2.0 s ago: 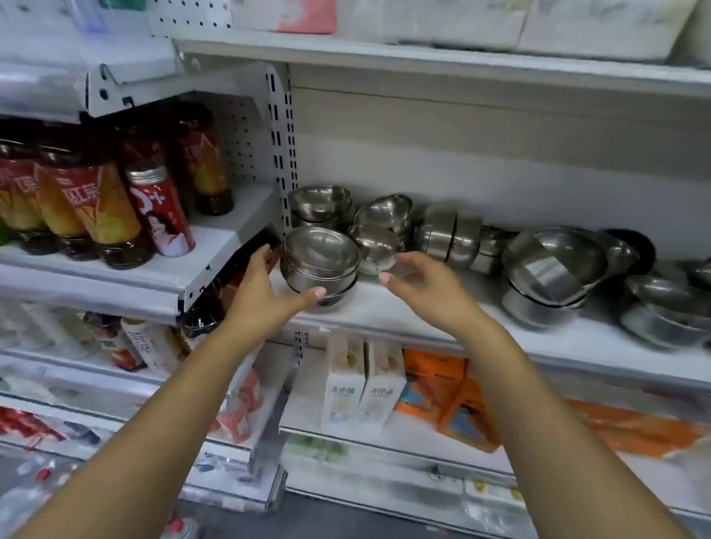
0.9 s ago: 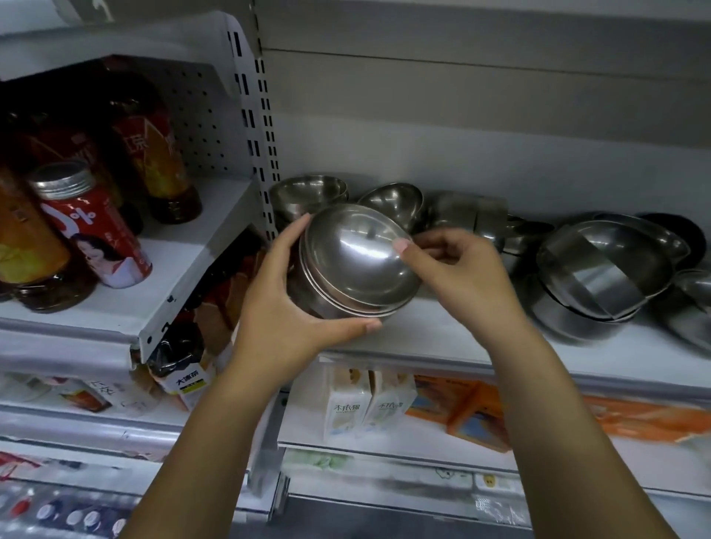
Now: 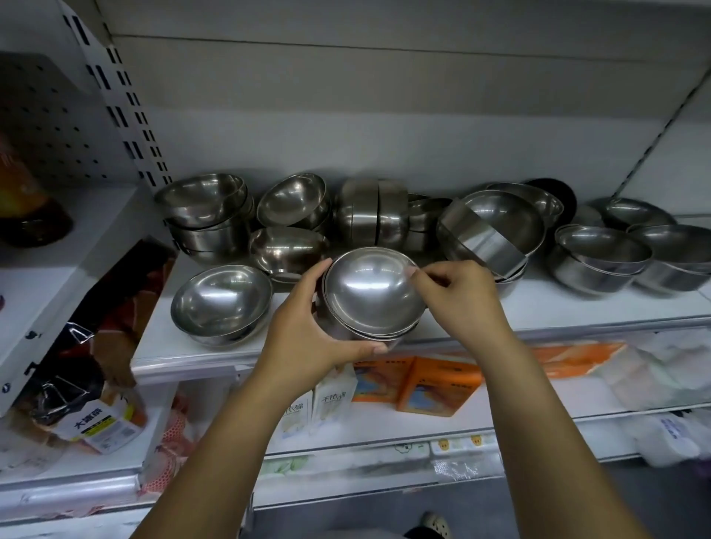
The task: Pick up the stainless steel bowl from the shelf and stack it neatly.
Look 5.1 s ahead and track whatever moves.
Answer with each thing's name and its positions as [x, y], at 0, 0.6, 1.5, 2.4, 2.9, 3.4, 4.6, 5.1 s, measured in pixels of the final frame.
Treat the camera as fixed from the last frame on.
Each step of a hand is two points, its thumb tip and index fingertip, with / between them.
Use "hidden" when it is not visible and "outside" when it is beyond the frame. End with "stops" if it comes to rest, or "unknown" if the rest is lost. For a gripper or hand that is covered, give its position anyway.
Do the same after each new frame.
straight-sided steel bowl: [362, 318] [280, 280] [63, 308] [351, 289] [411, 295] [420, 292] [503, 323] [670, 326]
wide rounded steel bowl: [373, 291] [375, 220] [226, 288] [214, 296] stops
small rounded steel bowl: [503, 219] [503, 219] [503, 219] [503, 219] [503, 219] [501, 220] [645, 312] outside
left hand: [386, 353]/[336, 255] [318, 325]/[235, 250] [100, 318]/[31, 309] [382, 339]/[311, 263] [438, 342]/[373, 260] [450, 332]/[374, 256] [539, 377]/[463, 285] outside/[626, 293]
right hand: [412, 263]/[417, 295] [423, 227]/[409, 256] [259, 267]/[270, 276] [456, 251]/[440, 267] [524, 254]/[545, 258] [530, 222]/[528, 236] [695, 341]/[672, 344] outside

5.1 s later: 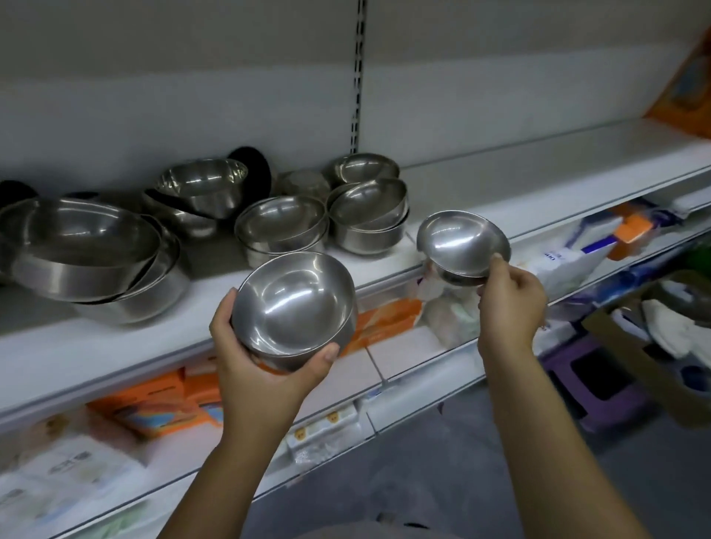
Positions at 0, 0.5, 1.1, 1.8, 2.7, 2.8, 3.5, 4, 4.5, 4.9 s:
straight-sided steel bowl: [295, 309] [330, 291] [231, 315] outside outside outside outside outside outside outside
small rounded steel bowl: [462, 246] [443, 209] [447, 211] [447, 211] [447, 211] [447, 211] [447, 211] hidden hidden hidden
straight-sided steel bowl: [78, 250] [78, 250] [78, 250] [78, 245] outside outside outside outside outside outside
left hand: [332, 357]/[244, 283] [383, 322]/[276, 278] [281, 346]/[160, 305] outside outside outside outside outside outside outside
right hand: [499, 255]/[488, 266] [470, 212]/[461, 229] [398, 216]/[404, 224] [75, 278]/[67, 269] outside outside outside outside outside outside

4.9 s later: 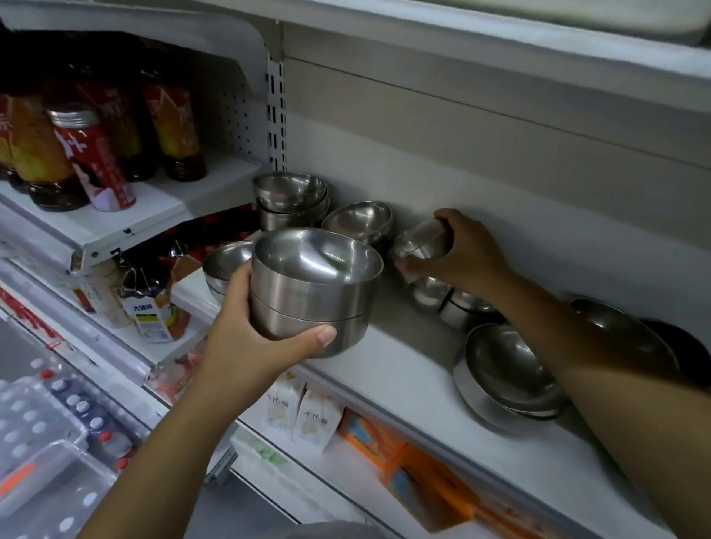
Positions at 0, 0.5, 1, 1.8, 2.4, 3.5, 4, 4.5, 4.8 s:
straight-sided steel bowl: [308, 327] [320, 306] [366, 357] [376, 384] [376, 384] [376, 384] [376, 384] [375, 387] [393, 412]
straight-sided steel bowl: [315, 272] [330, 254] [379, 307] [369, 332] [369, 332] [369, 332] [369, 332] [360, 359] [386, 395]
straight-sided steel bowl: [422, 247] [444, 206] [485, 235] [462, 294] [418, 247] [418, 313] [420, 314] [422, 311] [453, 321]
left hand: [326, 342]/[283, 254] [346, 321]/[302, 230] [388, 393]/[357, 271] [386, 414]/[353, 283] [391, 271]/[402, 237] [372, 344]/[387, 285] [363, 376]/[359, 316] [372, 378]/[373, 314] [379, 401]/[381, 323]
right hand: [398, 266]/[431, 218] [440, 207]/[500, 176] [520, 196]/[513, 201] [456, 271]/[472, 231] [521, 173]/[473, 212] [423, 359]/[478, 295] [411, 397]/[479, 373] [408, 394]/[466, 363] [428, 420]/[495, 380]

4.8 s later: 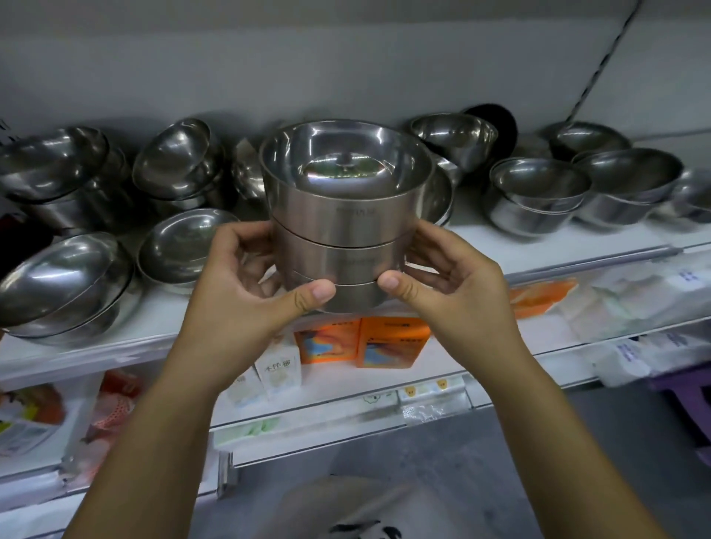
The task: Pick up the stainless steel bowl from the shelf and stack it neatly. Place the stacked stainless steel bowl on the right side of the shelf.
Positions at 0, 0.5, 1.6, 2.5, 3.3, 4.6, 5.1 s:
straight-sided steel bowl: [347, 296] [675, 366] outside outside outside outside outside
straight-sided steel bowl: [344, 262] outside outside outside outside outside outside
straight-sided steel bowl: [345, 181] [690, 227] outside outside outside outside outside
left hand: [331, 294]/[282, 231] [688, 351]/[576, 253] outside outside outside outside outside
right hand: [379, 277]/[404, 212] outside outside outside outside outside outside

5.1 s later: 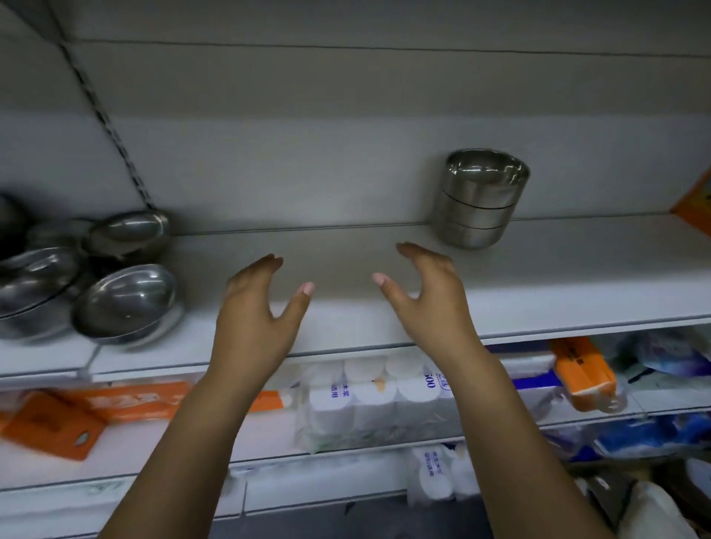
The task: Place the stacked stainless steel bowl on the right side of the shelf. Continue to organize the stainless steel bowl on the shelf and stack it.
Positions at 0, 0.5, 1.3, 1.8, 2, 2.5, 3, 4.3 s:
small rounded steel bowl: [127, 304] [127, 304] [144, 266] [124, 217] [126, 222] [133, 226] [72, 179] [98, 220]
small rounded steel bowl: [127, 237] [127, 237] [127, 237] [127, 237] [127, 237] [132, 249] [48, 216] [48, 252]
small rounded steel bowl: hidden outside outside outside outside outside outside [43, 270]
left hand: [307, 287]/[281, 262] [17, 350]/outside outside outside outside outside outside outside
right hand: [377, 278]/[398, 248] [115, 344]/[173, 267] [77, 306]/[139, 253] [98, 253]/[116, 212] [92, 257]/[123, 203] [107, 259]/[143, 213] [25, 219]/[74, 167] outside/[117, 236]

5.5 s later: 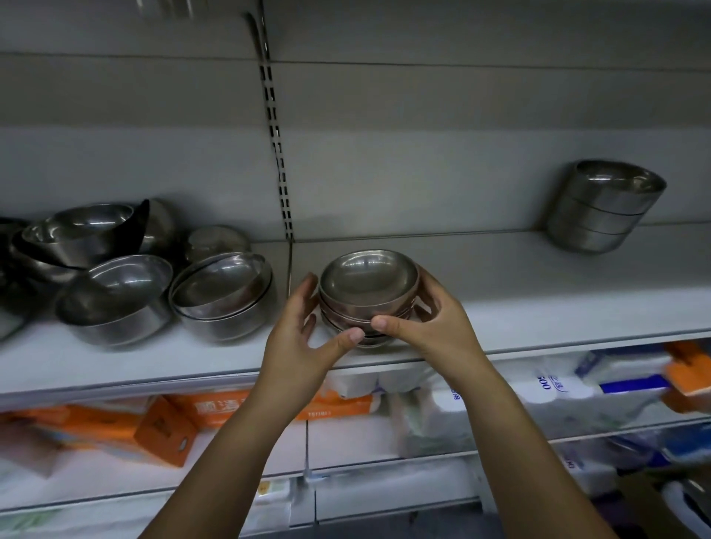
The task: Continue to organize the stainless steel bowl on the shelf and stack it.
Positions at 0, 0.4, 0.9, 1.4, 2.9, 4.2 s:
small rounded steel bowl: [369, 283] [369, 283] [368, 286] [371, 285] [337, 303] [327, 289]
small rounded steel bowl: [367, 318] [367, 320] [365, 323] [371, 325] [329, 321] [321, 303]
small rounded steel bowl: [368, 338] [367, 338] [367, 341] [370, 340] [318, 336] [318, 316]
small rounded steel bowl: [221, 284] [221, 284] [221, 284] [221, 284] [360, 264] [352, 259]
left hand: [363, 335]/[319, 273] [362, 337]/[327, 279] [361, 339]/[323, 285] [360, 336]/[320, 283] [324, 296]/[329, 291] [246, 230]/[219, 231]
right hand: [369, 322]/[394, 263] [375, 327]/[399, 265] [373, 326]/[396, 270] [373, 339]/[404, 264] [346, 344]/[407, 298] [301, 322]/[370, 258]

